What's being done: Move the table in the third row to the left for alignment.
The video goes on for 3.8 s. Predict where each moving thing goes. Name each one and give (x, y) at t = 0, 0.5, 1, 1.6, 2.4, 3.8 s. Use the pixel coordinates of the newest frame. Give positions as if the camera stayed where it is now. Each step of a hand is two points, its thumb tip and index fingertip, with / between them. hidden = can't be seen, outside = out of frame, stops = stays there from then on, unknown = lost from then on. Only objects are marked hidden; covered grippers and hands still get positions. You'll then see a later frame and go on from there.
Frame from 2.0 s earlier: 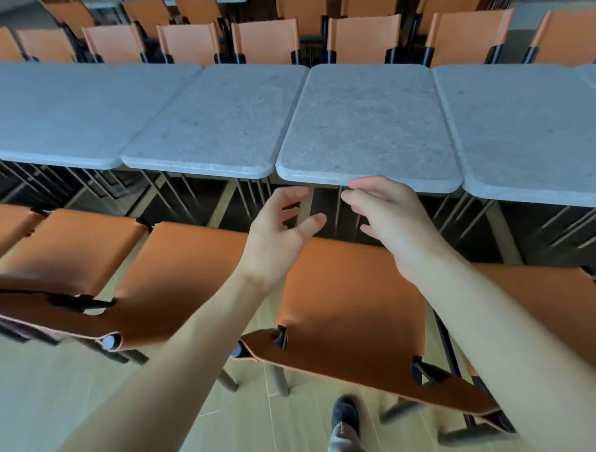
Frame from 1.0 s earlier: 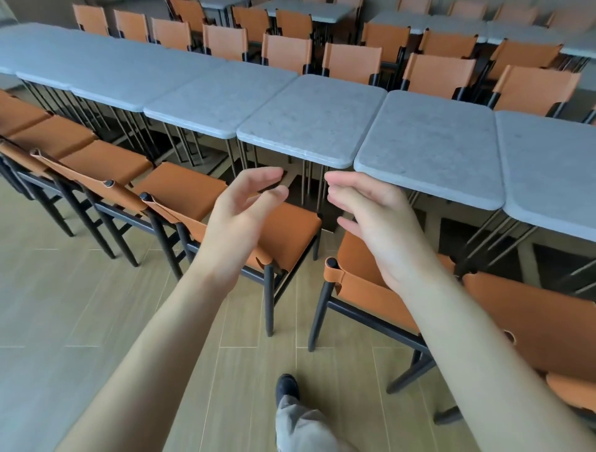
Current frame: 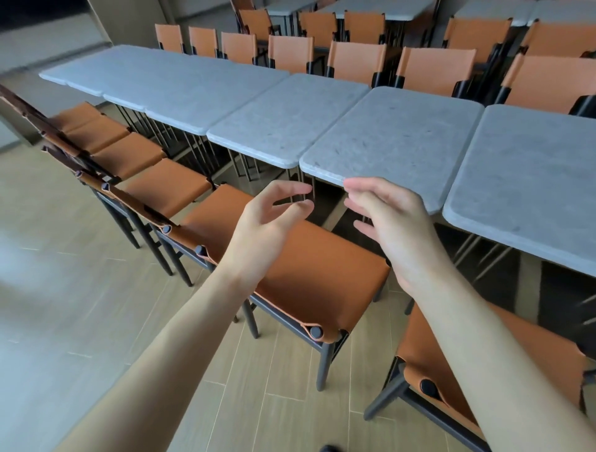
gray stone-top table: (396, 140) (396, 140) (396, 140) (396, 140) (396, 140) (393, 155)
left hand: (307, 199)/(314, 186) (320, 160)/(328, 155) (244, 134)/(251, 129) (260, 99)/(266, 95) (351, 127)/(352, 126) (348, 187)/(355, 165)
right hand: (351, 191)/(340, 180) (355, 168)/(344, 159) (266, 134)/(260, 124) (275, 118)/(272, 108) (366, 145)/(368, 141) (366, 194)/(393, 177)

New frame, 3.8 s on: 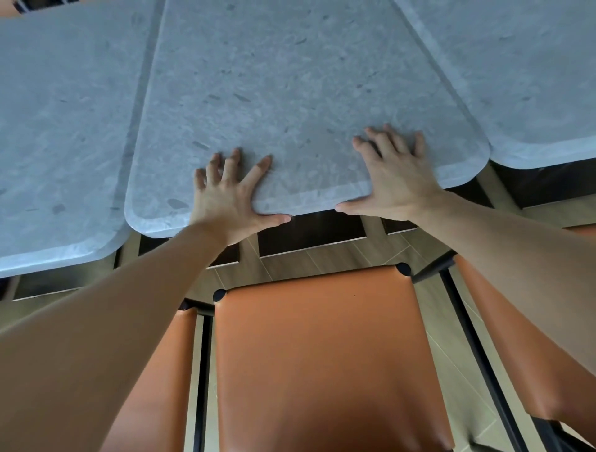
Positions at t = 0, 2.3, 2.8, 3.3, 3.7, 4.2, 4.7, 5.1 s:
gray stone-top table: (298, 93) (294, 85) (292, 83) (291, 88) (294, 85) (280, 71) stops
left hand: (288, 218)/(264, 157) (288, 218)/(269, 153) (289, 219)/(268, 153) (289, 219)/(267, 154) (285, 207)/(259, 163) (242, 230)/(254, 248) unknown

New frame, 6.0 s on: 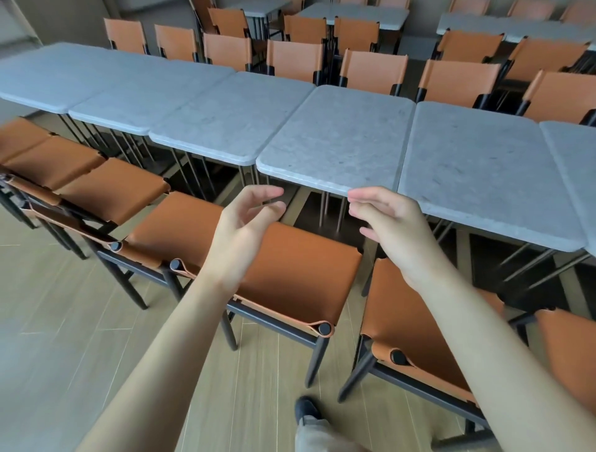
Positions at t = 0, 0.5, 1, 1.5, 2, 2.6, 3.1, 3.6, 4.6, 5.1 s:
left hand: (281, 203)/(287, 193) (265, 155)/(271, 152) (302, 132)/(306, 131) (332, 161)/(337, 155) (329, 180)/(338, 169) (326, 180)/(328, 172) (324, 179)/(327, 166) (324, 176)/(325, 162) stops
right hand: (352, 202)/(345, 191) (313, 154)/(309, 147) (335, 145)/(333, 141) (362, 174)/(379, 171) (398, 196)/(409, 210) (353, 171)/(369, 164) (346, 178)/(360, 171) stops

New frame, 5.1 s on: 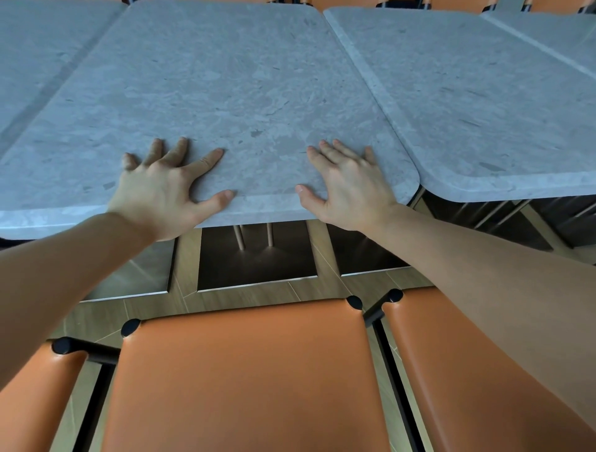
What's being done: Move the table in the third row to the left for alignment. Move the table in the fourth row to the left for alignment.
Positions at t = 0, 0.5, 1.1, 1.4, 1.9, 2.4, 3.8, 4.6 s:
gray stone-top table: (214, 98) (215, 101) (218, 107) (217, 106) (227, 95) stops
left hand: (230, 189)/(218, 145) (231, 193)/(219, 149) (231, 194)/(216, 151) (231, 193)/(216, 150) (191, 228)/(197, 196) unknown
right hand: (298, 185)/(312, 148) (299, 186)/(315, 151) (299, 186)/(316, 153) (306, 179)/(315, 147) (302, 211)/(323, 186) unknown

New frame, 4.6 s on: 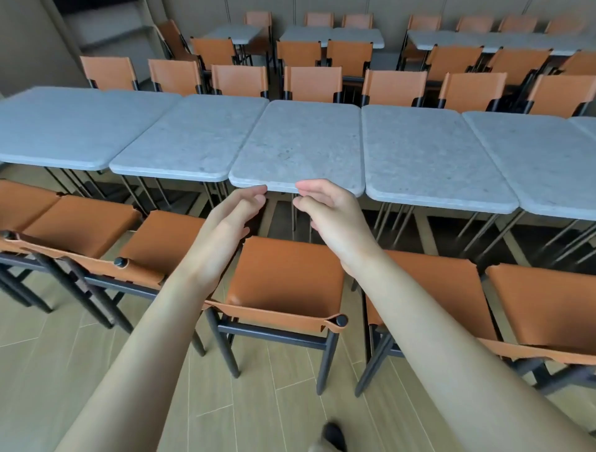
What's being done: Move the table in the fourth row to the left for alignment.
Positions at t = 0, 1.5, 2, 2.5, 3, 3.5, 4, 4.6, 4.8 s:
left hand: (261, 194)/(274, 183) (311, 180)/(313, 170) (326, 174)/(330, 172) (329, 174)/(333, 165) (327, 175)/(331, 166) (252, 182)/(256, 174) (192, 159)/(196, 152) (67, 137)/(83, 136) (74, 139)/(86, 138)
right hand: (297, 198)/(292, 181) (359, 189)/(371, 193) (374, 187)/(385, 194) (371, 188)/(385, 200) (358, 179)/(378, 180) (266, 187)/(273, 175) (210, 170)/(220, 167) (130, 145)/(142, 141) (129, 145)/(140, 140)

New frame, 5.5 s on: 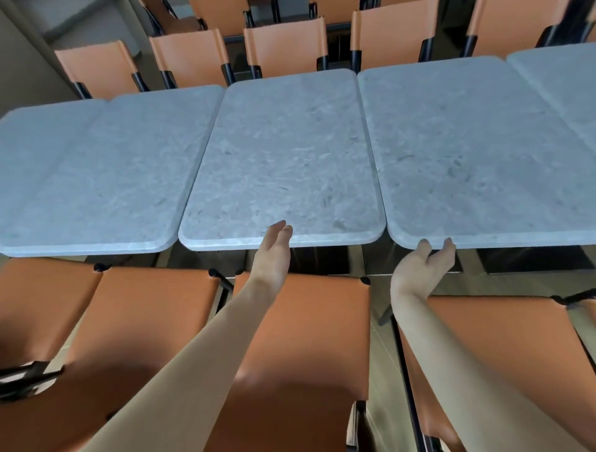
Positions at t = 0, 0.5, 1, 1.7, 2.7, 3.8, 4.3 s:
gray stone-top table: (284, 157) (284, 157) (284, 157) (282, 172) (276, 172) (275, 182) (266, 179)
left hand: (286, 226)/(287, 216) (285, 221)/(289, 211) (296, 231)/(296, 212) (250, 237)/(247, 250) (251, 226)/(254, 231) (246, 236)/(253, 245) (256, 246)/(256, 241)
right hand: (429, 245)/(451, 242) (387, 241)/(409, 249) (388, 233)/(393, 233) (317, 219)/(319, 224) (309, 226)/(313, 229) (313, 231)/(315, 236) (278, 236)/(279, 240)

